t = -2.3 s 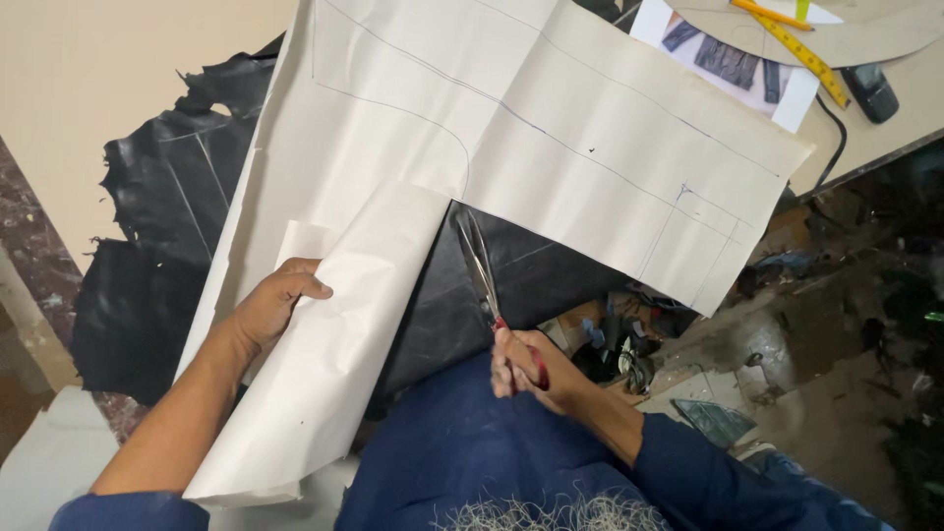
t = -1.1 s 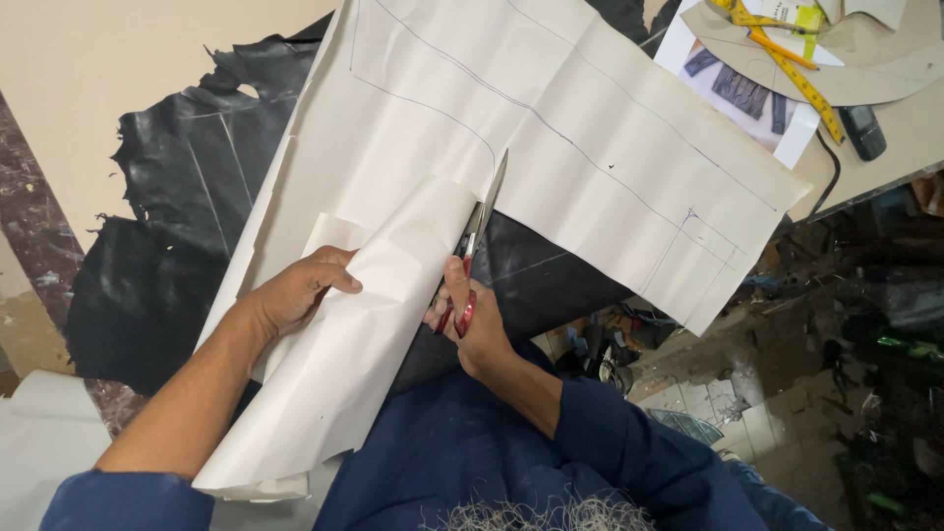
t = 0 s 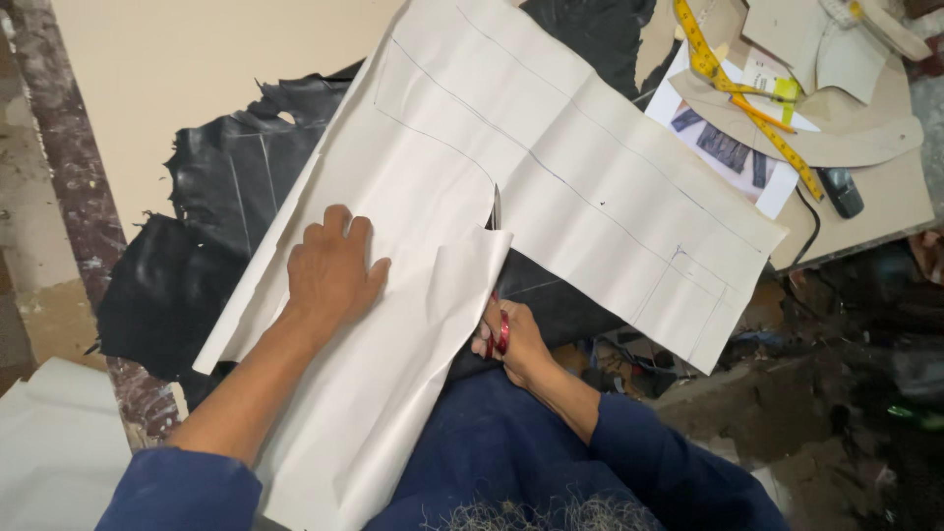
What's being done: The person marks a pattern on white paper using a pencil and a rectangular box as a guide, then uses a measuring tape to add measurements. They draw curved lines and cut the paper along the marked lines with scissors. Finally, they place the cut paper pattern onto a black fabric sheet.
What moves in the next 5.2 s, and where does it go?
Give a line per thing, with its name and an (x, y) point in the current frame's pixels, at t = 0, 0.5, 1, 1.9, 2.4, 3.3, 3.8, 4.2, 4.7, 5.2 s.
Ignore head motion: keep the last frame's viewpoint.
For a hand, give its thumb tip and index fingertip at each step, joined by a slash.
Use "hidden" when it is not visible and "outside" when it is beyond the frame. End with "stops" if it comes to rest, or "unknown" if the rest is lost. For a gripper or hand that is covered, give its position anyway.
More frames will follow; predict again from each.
red-handled scissors: (496, 226) (486, 235) (492, 250) (490, 263) (485, 235) (503, 233) (512, 230) (510, 219) (498, 207) (483, 194)
white paper pattern with drawn lines: (600, 204) (591, 203) (580, 218) (593, 211) (590, 205) (597, 200) (594, 205) (591, 196) (580, 177) (601, 217)
large blank white paper offcut: (369, 332) (361, 326) (353, 330) (355, 330) (355, 331) (356, 338) (358, 335) (357, 337) (354, 338) (352, 344)
left hand: (384, 268)/(364, 233) (364, 282)/(342, 169) (357, 287)/(345, 173) (355, 287)/(344, 173) (359, 287)/(344, 174) (357, 288)/(341, 174) (356, 294)/(340, 179) stops
right hand: (480, 291)/(478, 321) (485, 298)/(485, 329) (496, 281)/(503, 318) (500, 279)/(483, 317) (488, 251)/(490, 292) (508, 255)/(530, 282) (522, 258)/(551, 275) (520, 244)/(551, 261) (510, 235)/(542, 247) (492, 223)/(527, 231)

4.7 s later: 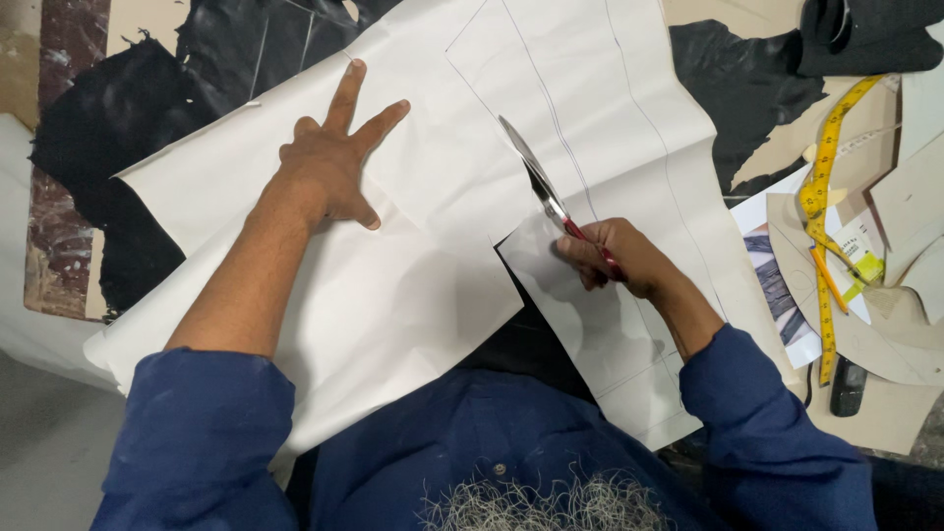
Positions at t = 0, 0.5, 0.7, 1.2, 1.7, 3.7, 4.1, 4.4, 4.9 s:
red-handled scissors: (553, 207) (546, 185) (534, 162) (516, 143) (500, 125) (887, 452) (659, 454) (725, 481) (638, 465)
white paper pattern with drawn lines: (631, 221) (635, 270) (637, 267) (641, 274) (641, 275) (741, 268) (596, 249) (523, 257) (360, 326)
large blank white paper offcut: (347, 273) (341, 279) (343, 278) (345, 277) (341, 280) outside outside outside hidden
left hand: (361, 235)/(401, 109) (362, 236)/(398, 109) (363, 237)/(400, 107) (366, 240)/(402, 112) (368, 243)/(405, 113) (246, 365)/(191, 348) (678, 306)/(683, 248) (598, 297)/(618, 243) (464, 373)/(497, 322)
right hand: (553, 241)/(581, 268) (542, 219)/(574, 244) (528, 199)/(562, 227) (510, 182)/(548, 209) (492, 168)/(532, 191) (815, 450)/(817, 466) (631, 516)/(635, 516) (673, 521)/outside (645, 506)/(626, 527)

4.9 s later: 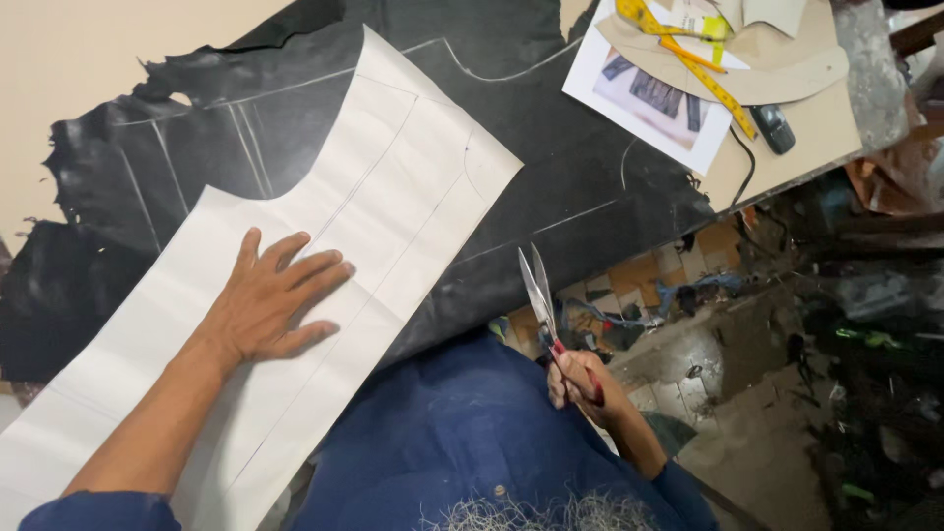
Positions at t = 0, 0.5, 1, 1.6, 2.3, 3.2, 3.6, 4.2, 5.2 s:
red-handled scissors: (547, 327) (548, 301) (541, 288) (537, 297) (531, 283) (506, 294) (493, 291) (484, 276) (465, 240)
white paper pattern with drawn lines: (243, 332) (258, 310) (251, 314) (253, 322) (245, 331) (246, 345) (243, 356) (248, 362) (249, 363)
left hand: (340, 320)/(348, 264) (447, 237)/(450, 178) (447, 239)/(448, 184) (470, 189)/(467, 164) (485, 192)/(492, 148) (481, 198)/(486, 154) (478, 195)/(483, 155) (471, 185)/(484, 158) (469, 183)/(479, 159)
right hand: (564, 356)/(561, 383) (563, 324)/(562, 354) (537, 324)/(560, 339) (532, 331)/(544, 353) (529, 315)/(551, 331) (501, 320)/(504, 347) (489, 311)/(490, 347) (474, 288)/(472, 324) (465, 257)/(447, 287)

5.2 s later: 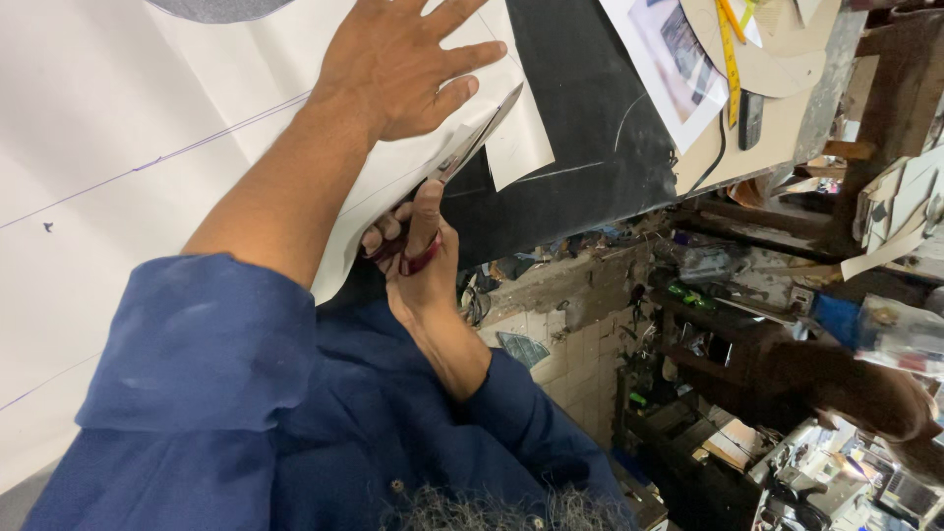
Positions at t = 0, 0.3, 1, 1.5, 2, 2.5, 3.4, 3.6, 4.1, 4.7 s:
red-handled scissors: (445, 165) (456, 161) (491, 154) (502, 215) (499, 192) (496, 170) (494, 151) (483, 128) (470, 95) (465, 55)
white paper pattern with drawn lines: (66, 221) (77, 225) (74, 223) outside outside outside outside outside outside outside
left hand: (470, 77)/(493, 45) (473, 82)/(497, 50) (460, 99)/(489, 55) (408, 129)/(426, 73) (452, 137)/(440, 105) (448, 119)/(439, 122) (450, 114)/(439, 113) (449, 112)/(439, 113) (444, 118)/(435, 113) (440, 116)/(431, 118)
right hand: (441, 192)/(402, 219) (450, 179)/(408, 213) (477, 202)/(436, 235) (502, 261)/(506, 283) (505, 242)/(514, 271) (490, 224)/(500, 239) (489, 201)/(502, 233) (481, 180)/(496, 216) (463, 146)/(477, 186) (456, 110)/(472, 159)

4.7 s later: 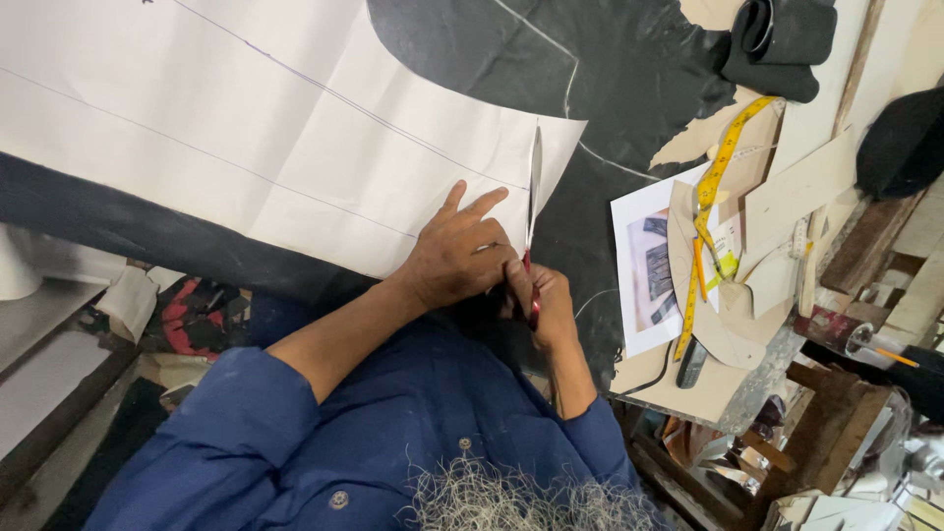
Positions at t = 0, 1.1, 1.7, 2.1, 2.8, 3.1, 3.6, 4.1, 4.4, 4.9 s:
red-handled scissors: (529, 233) (537, 279) (541, 302) (490, 310) (434, 260) (429, 253) (432, 252) (426, 227) (422, 212) (413, 184)
white paper pattern with drawn lines: (177, 44) outside outside outside outside outside outside outside outside outside
left hand: (506, 263)/(500, 261) (313, 83)/(268, 4) (256, 84)/(254, 16) (352, 33)/outside (369, 96)/(362, 21) (370, 97)/(362, 24) (373, 97)/(364, 24) (366, 88)/(360, 19) (352, 81)/(354, 12) (343, 82)/outside
right hand: (510, 262)/(507, 297) (537, 317)/(536, 342) (524, 343)/(523, 357) (483, 352)/(493, 364) (431, 297)/(441, 320) (421, 293)/(429, 314) (424, 292)/(435, 315) (414, 267)/(432, 291) (409, 250)/(427, 278) (398, 218)/(413, 249)

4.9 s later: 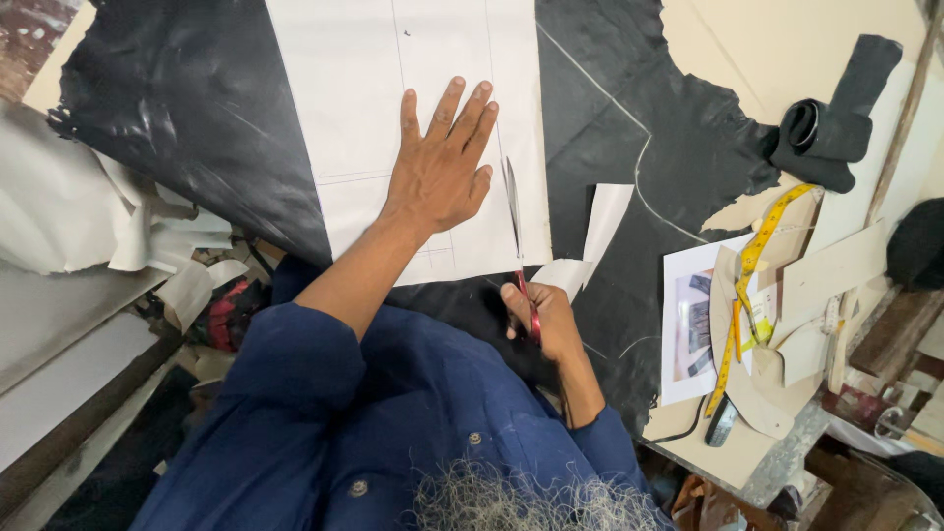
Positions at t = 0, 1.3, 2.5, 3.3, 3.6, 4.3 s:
red-handled scissors: (519, 257) (518, 199) (508, 126) (505, 100) (502, 75) (488, 25)
white paper pattern with drawn lines: (407, 37) (414, 69) (404, 76) (407, 72) (419, 90) (409, 84)
left hand: (486, 170)/(489, 105) (464, 51)/outside (455, 40)/outside (450, 24)/outside (439, 1)/outside outside
right hand: (502, 285)/(508, 313) (506, 231)/(507, 261) (490, 157)/(513, 198) (484, 122)/(509, 164) (484, 103)/(506, 151) (469, 52)/(491, 108)

